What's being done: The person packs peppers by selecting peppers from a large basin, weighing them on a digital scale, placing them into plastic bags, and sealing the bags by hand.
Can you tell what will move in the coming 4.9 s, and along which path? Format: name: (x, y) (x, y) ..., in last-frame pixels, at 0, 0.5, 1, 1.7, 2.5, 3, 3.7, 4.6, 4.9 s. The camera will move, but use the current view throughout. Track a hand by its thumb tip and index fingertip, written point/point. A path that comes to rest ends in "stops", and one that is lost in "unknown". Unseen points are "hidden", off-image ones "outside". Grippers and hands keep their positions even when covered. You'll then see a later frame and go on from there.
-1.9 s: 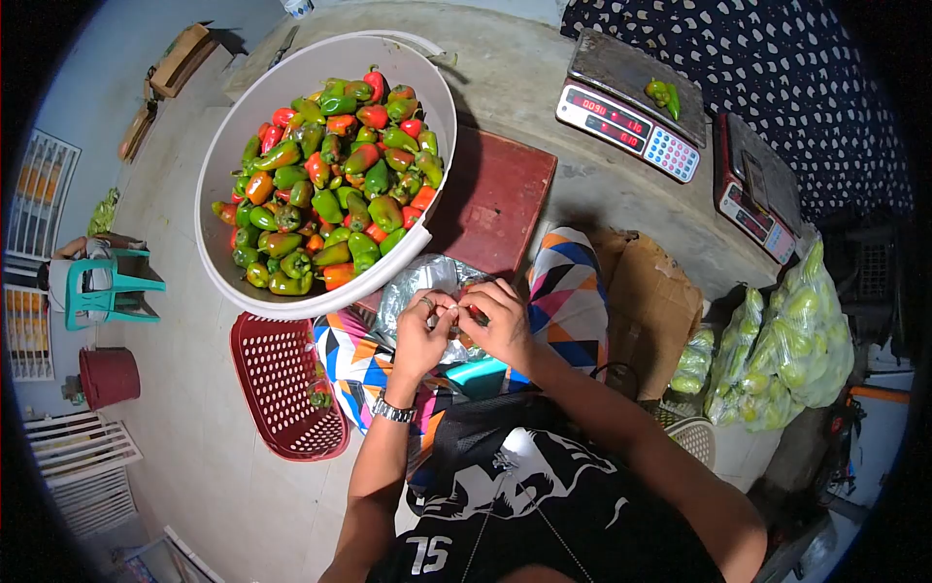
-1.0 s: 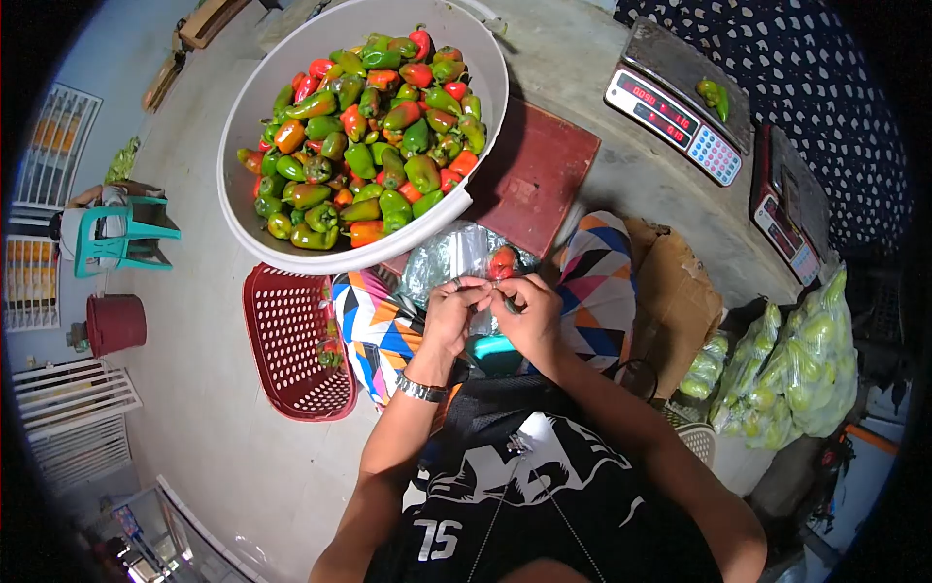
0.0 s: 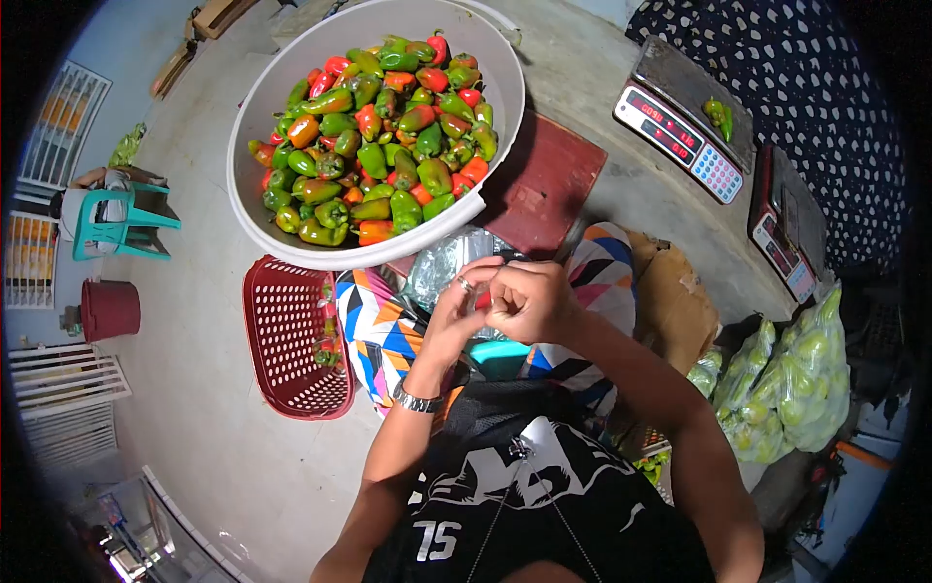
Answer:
small bag of red peppers: (492, 296) (486, 354) (492, 362) (480, 361) (476, 387) (470, 398) (313, 348) (314, 299) (314, 299)
stack of clear plastic bags: (473, 248) (473, 248) (473, 248) (473, 248) (473, 248) (473, 248) (473, 284) (494, 276) (495, 273)
left hand: (496, 312)/(497, 282) (504, 329)/(502, 296) (493, 320)/(501, 315) (490, 349)/(493, 348) (486, 344)/(492, 344) (484, 364)/(488, 359) (312, 350)/(317, 340) (451, 310)/(452, 301) (489, 291)/(457, 271)
right hand: (495, 306)/(498, 296) (504, 309)/(511, 298) (503, 332)/(508, 318) (491, 344)/(502, 327) (497, 351)/(485, 331) (490, 360)/(492, 354) (466, 281)/(495, 253) (489, 287)/(501, 277) (503, 288)/(525, 256)

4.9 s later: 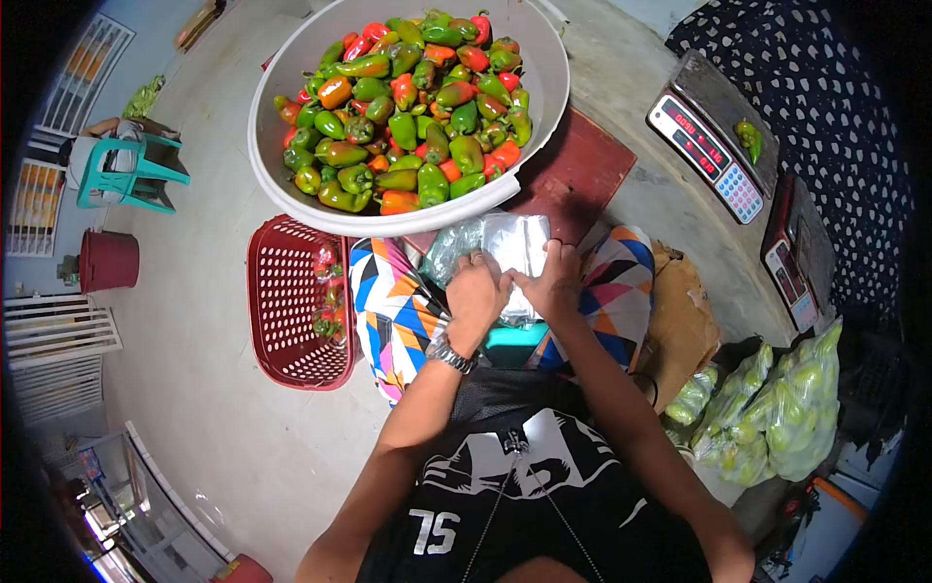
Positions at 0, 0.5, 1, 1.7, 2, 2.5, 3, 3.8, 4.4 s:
clear plastic bag: hidden hidden (510, 255) (583, 215) (624, 209) (624, 247) (569, 262) (536, 259) (540, 256)
left hand: (507, 277)/(477, 253) (504, 267)/(504, 262) (491, 269)/(494, 248) (478, 271)/(462, 272) (471, 274)/(464, 273) (573, 295)/(537, 229) (522, 237)/(521, 241) (524, 257)/(522, 246) (527, 271)/(515, 269)
right hand: (521, 276)/(547, 246) (537, 290)/(546, 247) (524, 248)/(534, 231) (647, 174)/(638, 175) (704, 167)/(699, 164) (628, 187)/(617, 194) (587, 222)/(580, 197) (554, 233)/(559, 226) (547, 262)/(557, 238)

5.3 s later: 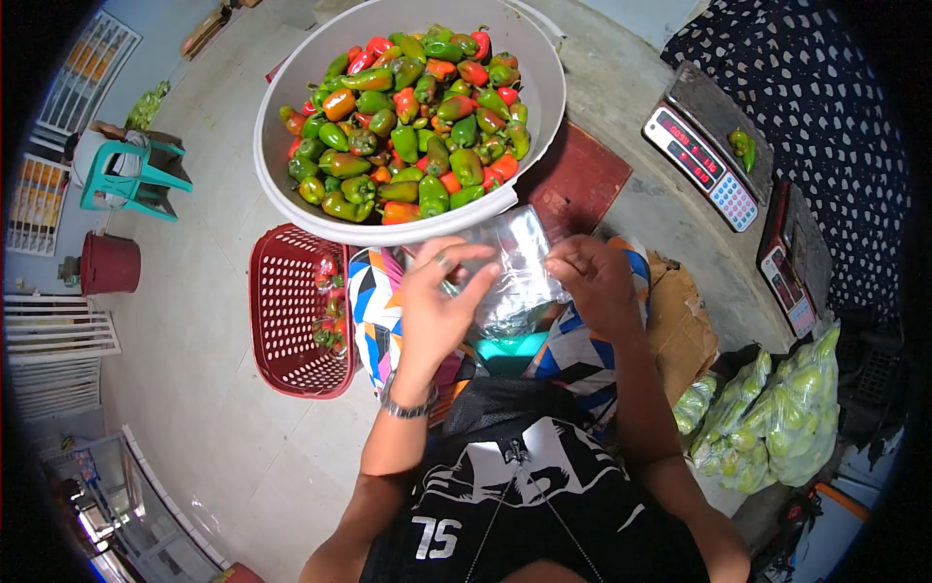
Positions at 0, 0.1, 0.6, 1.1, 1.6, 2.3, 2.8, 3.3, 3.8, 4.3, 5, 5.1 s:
clear plastic bag: (521, 265) (520, 267) (534, 282) (543, 275) (522, 271) (517, 285) (516, 292) (517, 286) (505, 297) (505, 288) stops
left hand: (495, 271)/(489, 260) (500, 327)/(483, 315) (555, 296)/(548, 256) (522, 286)/(509, 290) (508, 291)/(492, 295) (511, 292)/(497, 294) (502, 311)/(519, 303) (473, 301)/(482, 292) (481, 304)/(494, 276) (483, 275)/(494, 276) (486, 293)/(484, 281) (483, 288)/(482, 279)
right hand: (549, 265)/(553, 263) (549, 268)/(552, 266) (556, 267)/(556, 260) (568, 262)/(589, 255) (523, 290)/(529, 281) (532, 292)/(545, 280) (516, 312)/(517, 291) (554, 288)/(556, 275) (523, 301)/(526, 292) (533, 296)/(519, 284) (550, 298)/(536, 282) (546, 310)/(527, 294)

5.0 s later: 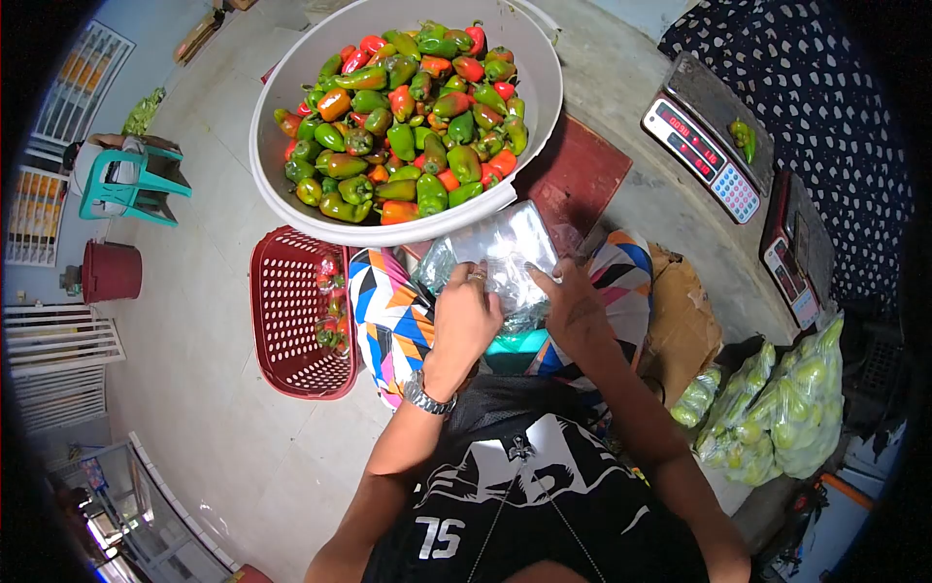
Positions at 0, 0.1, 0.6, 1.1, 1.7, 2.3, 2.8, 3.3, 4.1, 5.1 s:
clear plastic bag: (513, 284) (513, 284) (509, 283) (497, 283) (500, 289) (530, 280) (530, 272) (531, 275) (523, 280) (532, 280)
bright green peppers: (431, 194) (431, 194) (431, 194) (417, 196) (402, 202) (707, 93) (704, 93) (705, 90) (717, 101) (717, 101)
left hand: (487, 291)/(485, 279) (484, 286)/(482, 277) (475, 327)/(482, 281) (474, 330)/(483, 292) (496, 331)/(508, 301) (514, 320)/(526, 294) (515, 303)/(519, 294) (511, 311)/(521, 291) (510, 320)/(524, 284) (508, 315)/(523, 274)
right hand: (552, 295)/(537, 278) (548, 307)/(528, 291) (455, 155)/(464, 140) (392, 178)/(419, 178) (382, 225)/(402, 198) (694, 87)/(719, 87) (694, 93)/(710, 82) (693, 93)/(706, 80) (612, 249)/(639, 229) (733, 126)/(748, 117)

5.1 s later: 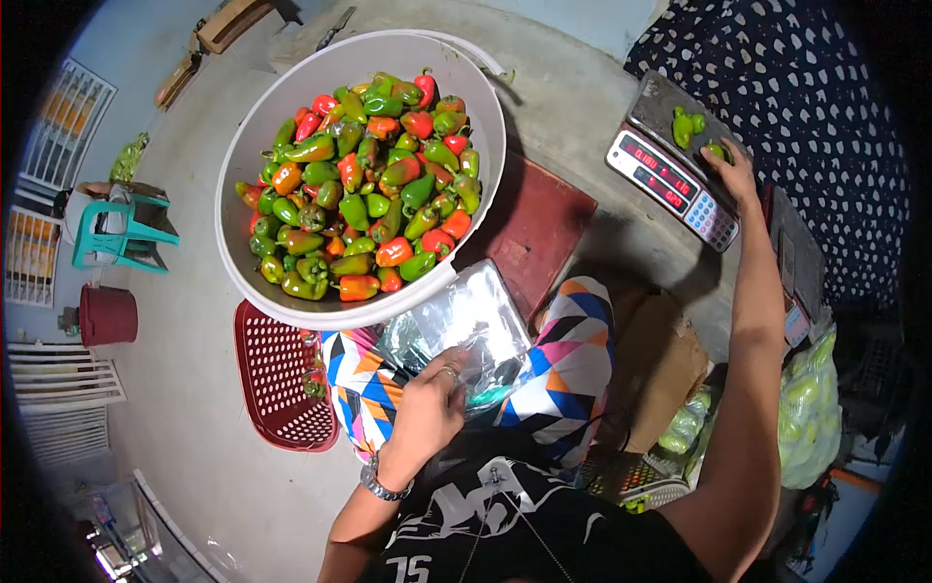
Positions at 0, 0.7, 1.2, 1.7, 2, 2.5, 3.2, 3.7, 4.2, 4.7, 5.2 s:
clear plastic bag: (478, 357) (490, 326) (479, 359) (464, 402) (428, 389) (416, 388) (407, 392) (446, 380) (474, 362) (480, 354) (468, 363)
olive green peppers: (718, 152) (559, 340) (472, 366) (471, 412) (422, 373) (407, 391) hidden hidden hidden hidden hidden
bright green peppers: (686, 125) (686, 125) (686, 125) (686, 125) (686, 125) (686, 125) (686, 125) (686, 125) (686, 125) (682, 125) (660, 107)
dark green and red peppers: (417, 192) (417, 192) (417, 192) (417, 192) (417, 192) (417, 192) (407, 184) (687, 152) (708, 149) (717, 159) (717, 159)
left hand: (457, 392)/(467, 353) (470, 366)/(466, 302) (449, 386)/(459, 327) (420, 427)/(451, 375) (375, 415)/(400, 347) (365, 425)/(391, 364) (381, 427)/(401, 369) (401, 416)/(423, 360) (434, 402)/(459, 340) (436, 396)/(461, 333) (424, 402)/(444, 334)
right hand: (705, 151)/(722, 137) (614, 340)/(562, 311) (475, 397)/(503, 334) (477, 468)/(493, 400) (475, 443)/(503, 401) (459, 461)/(477, 408) (421, 199)/(395, 152) (693, 128)/(691, 127) (704, 163)/(718, 136) (680, 124)/(698, 98) (647, 100)/(654, 88)

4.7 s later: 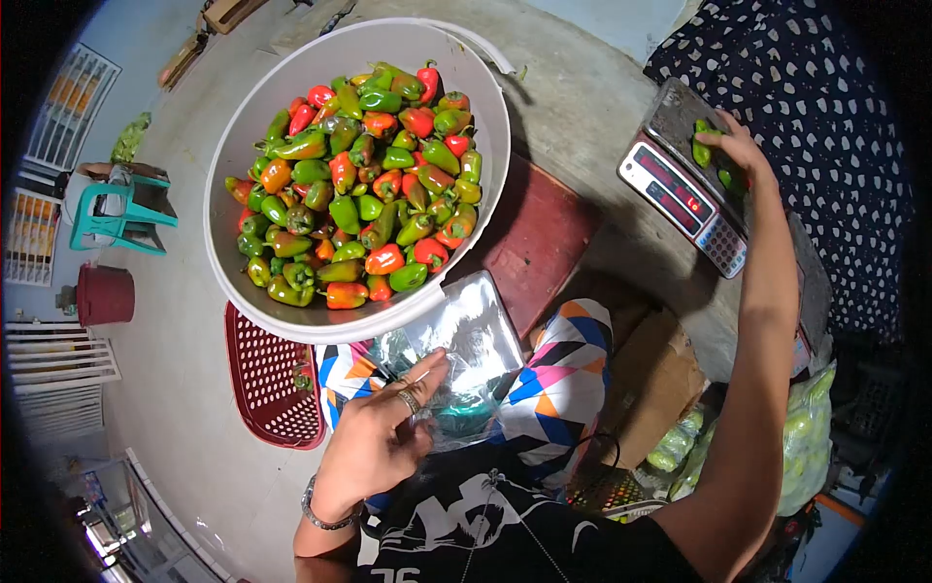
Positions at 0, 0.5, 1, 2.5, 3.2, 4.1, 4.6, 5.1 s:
clear plastic bag: (463, 394) (449, 405) (418, 430) (415, 415) (417, 463) (381, 447) (451, 527) (421, 403)
bright green peppers: (703, 143) (683, 122) (460, 450) (410, 465) (394, 497) (422, 533) (441, 555) (418, 401)
left hand: (415, 432)/(444, 371) (402, 439)/(425, 373) (409, 455)/(420, 386) (424, 438)/(386, 370) (436, 451)/(442, 454) (387, 464)/(380, 452) (474, 494)/(487, 490) (382, 367)/(384, 361)
right hand: (701, 140)/(722, 113) (668, 112)/(677, 99) (469, 437)/(425, 405) (419, 394)/(418, 359) (520, 348)/(497, 390) (450, 433)/(474, 451) (455, 453)/(432, 445) (422, 414)/(429, 411)

